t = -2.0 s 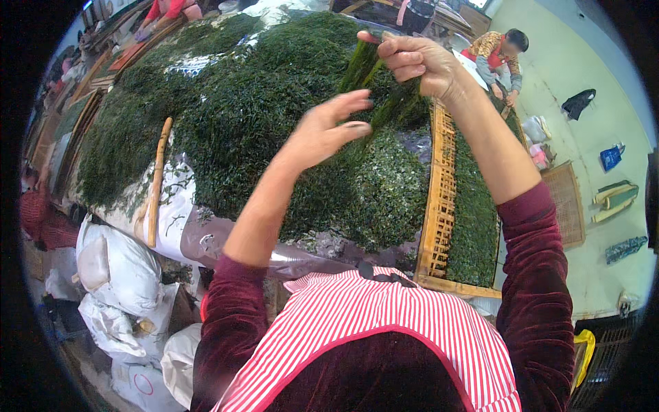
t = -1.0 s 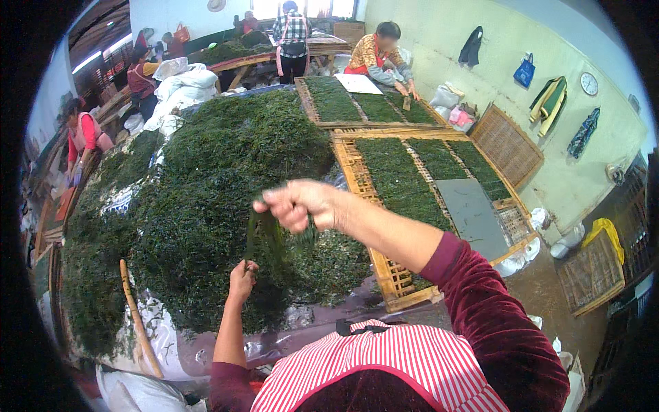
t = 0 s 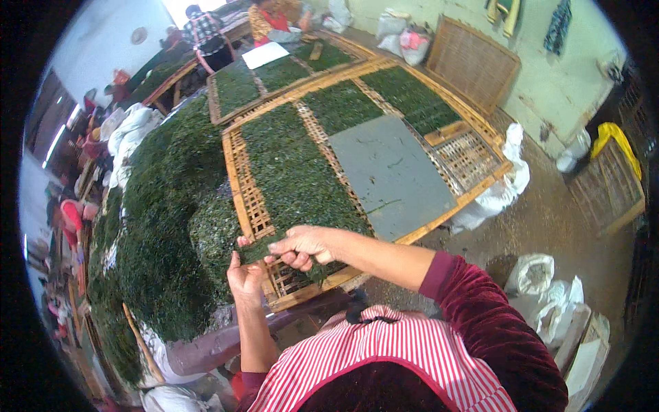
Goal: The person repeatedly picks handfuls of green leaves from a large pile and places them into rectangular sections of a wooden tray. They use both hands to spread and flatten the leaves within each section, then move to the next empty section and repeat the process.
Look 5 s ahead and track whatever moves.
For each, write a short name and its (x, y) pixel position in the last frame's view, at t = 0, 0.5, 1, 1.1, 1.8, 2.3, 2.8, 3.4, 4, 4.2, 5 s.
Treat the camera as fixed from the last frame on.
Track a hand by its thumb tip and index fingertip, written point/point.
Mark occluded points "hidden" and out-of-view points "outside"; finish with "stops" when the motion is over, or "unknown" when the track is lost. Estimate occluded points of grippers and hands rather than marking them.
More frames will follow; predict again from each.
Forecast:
long bundle of green seaweed strands: (259, 249) (343, 189) (421, 170) (421, 172) (418, 176) (430, 168) (419, 173) (420, 167) stops
clump of chopped green seaweed: hidden hidden hidden hidden hidden hidden hidden hidden (229, 272) (231, 273) (170, 239)
left hand: (230, 248)/(240, 238) (294, 184)/(297, 175) (396, 168)/(397, 165) (396, 169)/(399, 166) (436, 171)/(429, 159) (455, 173)/(448, 155) (461, 160)/(450, 139) (239, 266)/(221, 264) (236, 272)/(222, 267) (236, 276)/(225, 270) (159, 229)/(154, 227)
right hand: (269, 248)/(273, 261) (382, 170)/(399, 176) (457, 142)/(465, 141) (459, 144)/(465, 142) (469, 142)/(466, 141) (481, 134)/(477, 132) (468, 143)/(464, 140) (422, 171)/(416, 168) (413, 193)/(408, 189) (411, 194)/(407, 191) (396, 194)/(391, 192)

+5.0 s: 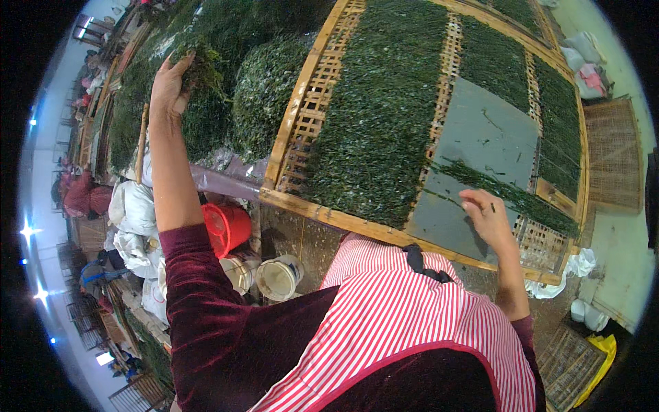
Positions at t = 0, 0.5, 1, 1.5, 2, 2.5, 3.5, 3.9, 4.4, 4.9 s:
long bundle of green seaweed strands: (512, 195) (512, 195) (512, 195) (512, 195) (512, 195) (512, 195) (512, 195) (531, 210) stops
clump of chopped green seaweed: (200, 70) (541, 172) (543, 214) (533, 208) (539, 212) (536, 210) (541, 209) hidden hidden hidden
left hand: (191, 56)/(189, 50) (547, 170)/(548, 154) (527, 214)/(547, 200) (514, 224)/(524, 216) (521, 225)/(532, 216) (518, 227)/(530, 214) (521, 227)/(532, 213) (543, 243)/(554, 226) (549, 241)/(559, 228) (551, 244)/(555, 233)
right hand: (467, 204)/(465, 196) (566, 180)/(540, 161) (554, 216)/(553, 213) (536, 224)/(538, 210) (541, 232)/(544, 218) (535, 227)/(539, 212) (536, 228)/(538, 213) (557, 235)/(558, 226) (563, 236)/(569, 216) (574, 238)/(578, 220)

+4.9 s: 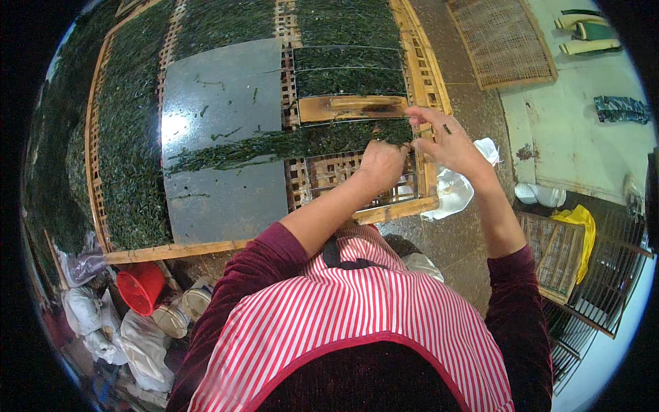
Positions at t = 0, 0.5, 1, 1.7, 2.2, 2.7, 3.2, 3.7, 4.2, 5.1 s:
long bundle of green seaweed strands: (314, 141) (315, 142) (277, 145) (278, 142) (329, 118) (334, 124) (338, 134) (337, 132) (341, 138) (341, 138)
left hand: (400, 161)/(403, 145) (391, 171)/(391, 144) (345, 135)/(346, 122) (255, 137)/(263, 130) (343, 141)/(343, 111) (323, 184)/(320, 146) (323, 176)/(314, 147) (318, 170)/(324, 142) (316, 167)/(313, 129) (288, 159)/(293, 128)
right hand: (419, 143)/(413, 116) (401, 136)/(398, 124) (360, 148)/(361, 121) (307, 149)/(298, 131) (340, 137)/(342, 113) (346, 125)/(350, 115) (363, 138)/(362, 127) (340, 138)/(334, 132) (374, 143)/(373, 127) (366, 112)/(364, 100)

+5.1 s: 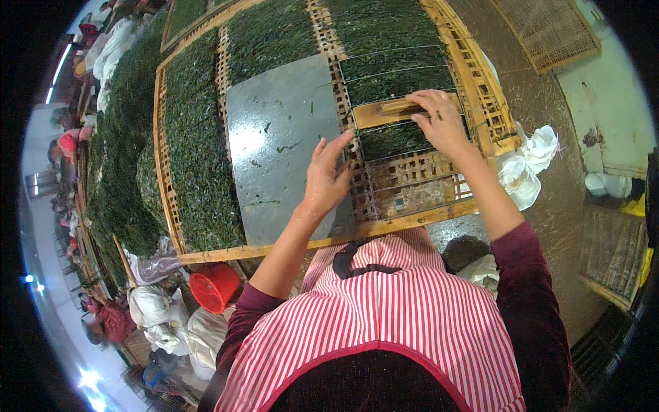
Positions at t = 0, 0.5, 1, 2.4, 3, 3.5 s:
wooden press block with handle: (402, 109) (396, 138) (413, 137) (157, 269) (157, 269) hidden
large handful of green seaweed: hidden hidden hidden (83, 231) (58, 230) (94, 223)
left hand: (350, 164)/(351, 135) (372, 183)/(372, 155) (314, 178)/(308, 152) (73, 236)/(66, 229) (47, 242)/(38, 233) (98, 216)/(99, 211)
right hand: (418, 113)/(414, 101) (430, 141)/(424, 131) (440, 135)/(441, 124) (167, 223)/(167, 218) (74, 233)/(65, 216) (86, 235)/(92, 234)

